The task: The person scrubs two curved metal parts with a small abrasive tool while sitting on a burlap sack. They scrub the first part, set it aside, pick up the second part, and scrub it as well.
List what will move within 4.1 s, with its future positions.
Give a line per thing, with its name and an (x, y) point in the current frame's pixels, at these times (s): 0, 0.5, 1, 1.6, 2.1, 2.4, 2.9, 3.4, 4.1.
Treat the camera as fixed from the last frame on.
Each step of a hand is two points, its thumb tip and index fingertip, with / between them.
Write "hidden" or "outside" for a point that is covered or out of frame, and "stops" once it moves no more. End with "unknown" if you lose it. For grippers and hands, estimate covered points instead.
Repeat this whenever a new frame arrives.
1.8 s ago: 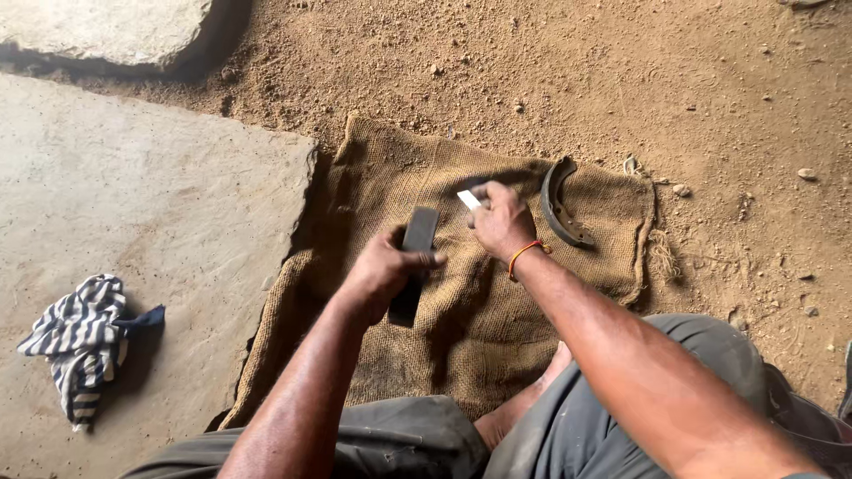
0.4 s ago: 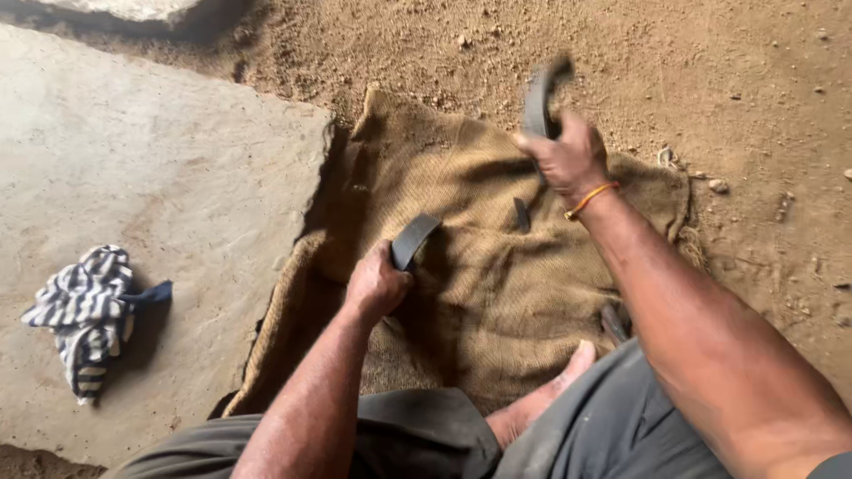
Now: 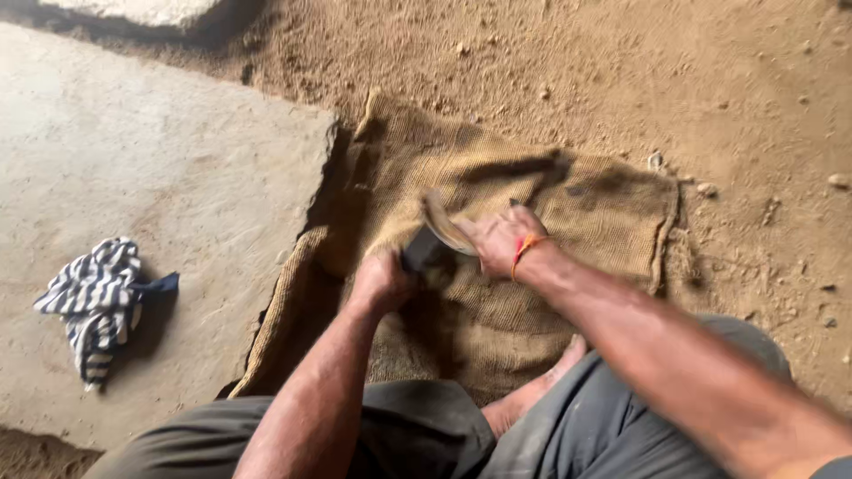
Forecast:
rusty curved brake shoe with holes: (449, 232) (469, 159) (543, 119) (510, 152) (574, 131) (465, 148) (474, 153) (470, 128) (444, 238)
left hand: (417, 279)/(403, 263) (421, 277)/(413, 262) (405, 273)/(410, 265) (401, 268)/(397, 257) (393, 270)/(385, 255) (392, 273)/(384, 257) (388, 274)/(381, 259) stops
right hand: (481, 271)/(463, 224) (483, 208)/(478, 196) (492, 211)/(499, 189) (476, 230)/(493, 210) (479, 181)/(490, 190) (466, 206)/(489, 194) (472, 209)/(489, 196) (461, 197)/(483, 188) (479, 262)/(480, 251)

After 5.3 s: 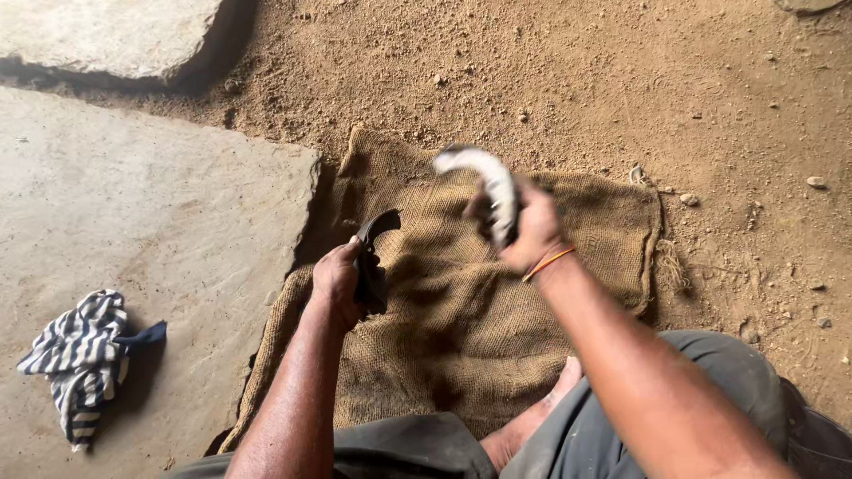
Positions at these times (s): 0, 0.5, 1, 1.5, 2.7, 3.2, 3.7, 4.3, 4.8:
dark curved brake shoe: (370, 261) (376, 263) (399, 261) (418, 247) (409, 265) (414, 270) stops
rusty curved brake shoe with holes: (493, 180) (570, 173) stops
small flat metal scraper blade: hidden hidden hidden (523, 226) (443, 212) (439, 220) (423, 225) (437, 213) (430, 222)
left hand: (354, 237)/(367, 248) (364, 233)/(378, 233) (385, 228)/(399, 245) (400, 238)/(412, 235) (391, 255)/(405, 257) stops
right hand: (516, 168)/(482, 179) (499, 242)/(513, 227) (508, 251)/(517, 236) (525, 243)/(523, 241) (451, 217)/(441, 212) (442, 223)/(432, 217) (437, 224)/(423, 218) (452, 216)/(437, 209) (437, 221)/(421, 215)

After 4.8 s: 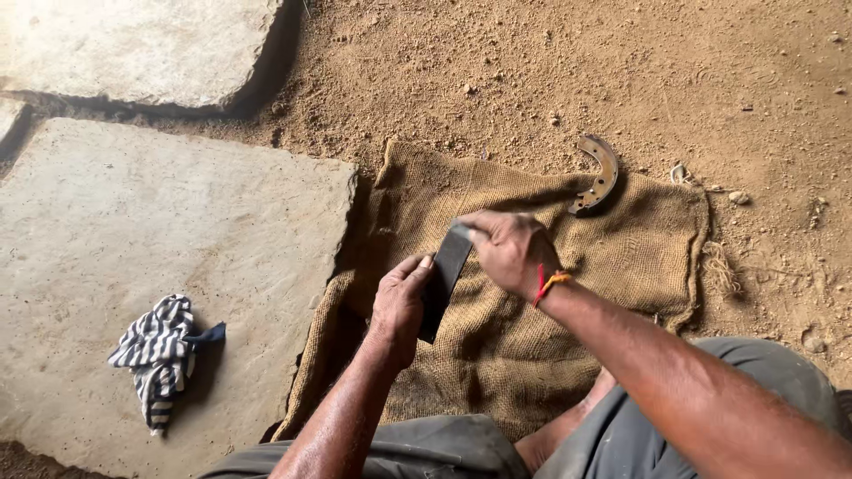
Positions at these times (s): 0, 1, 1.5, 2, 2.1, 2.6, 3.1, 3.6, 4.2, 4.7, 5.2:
dark curved brake shoe: (445, 277) (436, 275) (430, 274) (419, 272) (419, 276) (416, 274) (420, 278) (411, 277) (425, 265) (447, 275) (472, 272)
small flat metal scraper blade: (462, 229) (457, 227) (447, 230) (417, 256) (432, 243) (417, 256) (444, 239) (407, 263) (441, 228) (443, 240) (452, 237)
left hand: (427, 259)/(439, 257) (402, 243)/(444, 251) (398, 241)/(435, 245) (397, 249)/(424, 252) (395, 250)/(422, 255) (398, 251)/(422, 253) (398, 256)/(424, 258) (394, 250)/(418, 250) (397, 246)/(412, 244) (427, 265)/(435, 259) (462, 292)/(436, 237)
right hand: (468, 227)/(453, 222) (466, 228)/(454, 218) (458, 235)/(444, 221) (440, 261)/(423, 242) (444, 250)/(427, 232) (437, 270)/(419, 248) (449, 254)/(434, 233) (435, 282)/(419, 257) (456, 234)/(449, 228) (454, 242)/(458, 242) (462, 241)/(465, 233)

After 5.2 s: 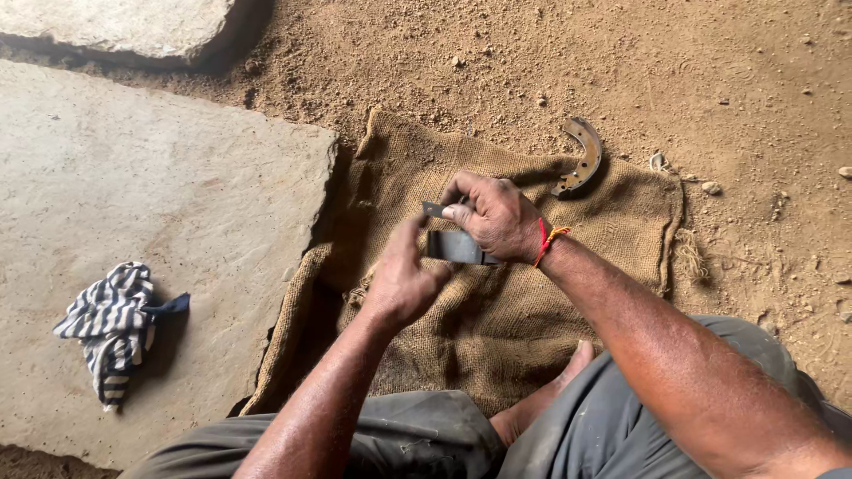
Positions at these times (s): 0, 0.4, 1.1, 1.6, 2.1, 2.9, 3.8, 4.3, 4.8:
dark curved brake shoe: (455, 246) (429, 249) (428, 250) (429, 252) (428, 250) (430, 248) (432, 247) (425, 242) (432, 247)
small flat metal scraper blade: (437, 209) (462, 181) (460, 222) (444, 241) (446, 232) (456, 237) (455, 232) (448, 228) (453, 232)
left hand: (444, 266)/(419, 209) (431, 258)/(412, 254) (419, 259)/(406, 249) (437, 274)/(405, 255) (427, 262)/(406, 252) (435, 275)/(409, 257) (425, 257)/(411, 255) (421, 254)/(407, 253) (417, 254)/(409, 257)
right hand: (447, 213)/(450, 206) (472, 180)/(468, 181) (471, 217)/(462, 213) (454, 239)/(446, 235) (461, 231)/(453, 233) (456, 234)/(446, 231) (469, 237)/(460, 241) (459, 233)/(455, 235) (456, 234)/(453, 231)

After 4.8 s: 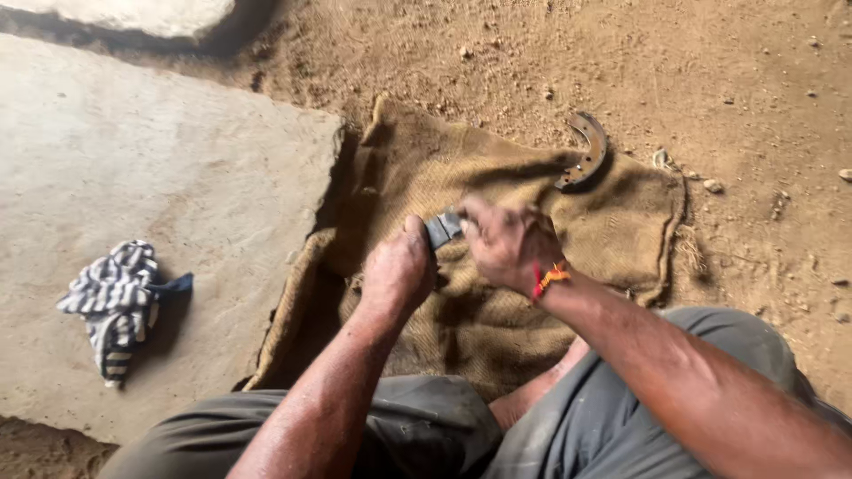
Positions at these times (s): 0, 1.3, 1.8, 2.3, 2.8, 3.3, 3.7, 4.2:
small flat metal scraper blade: (459, 216) (453, 216) (456, 212) (459, 208) (452, 216) (453, 218) (454, 214) (466, 197)
left hand: (421, 238)/(414, 240) (428, 237)/(411, 238) (424, 232)/(412, 237) (441, 253)/(415, 242) (432, 244)/(415, 241) (430, 241)/(416, 238) (437, 253)/(416, 239) (438, 251)/(414, 238)
right hand: (462, 217)/(460, 214) (464, 220)/(458, 213) (465, 217)/(460, 208) (462, 215)/(457, 207) (462, 222)/(457, 215) (464, 227)/(456, 216) (459, 220)/(450, 211) (479, 202)/(472, 197)

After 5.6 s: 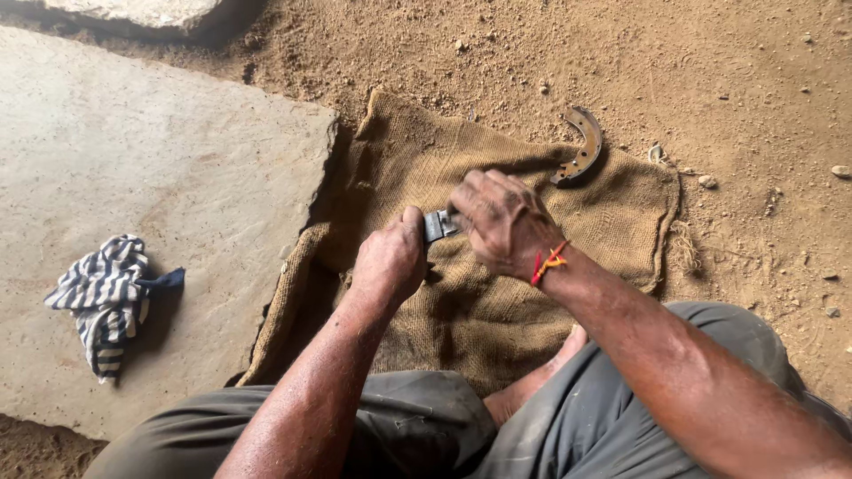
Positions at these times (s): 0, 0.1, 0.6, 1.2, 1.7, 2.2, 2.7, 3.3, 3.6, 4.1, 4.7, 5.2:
small flat metal scraper blade: (451, 216) (450, 214) (455, 215) (455, 212) (461, 216) (454, 217) (461, 201) (459, 207) (458, 211) (468, 215) (462, 207) (456, 207)
right hand: (454, 217)/(459, 206) (452, 213)/(459, 205) (460, 214)/(471, 212) (466, 215)/(479, 213) (467, 213)/(475, 215) (466, 212)/(475, 217) (473, 199)/(480, 194) (466, 200)/(471, 202) (472, 211)/(475, 212) (480, 209)/(481, 210) (469, 200)/(471, 201) (460, 200)/(466, 201)

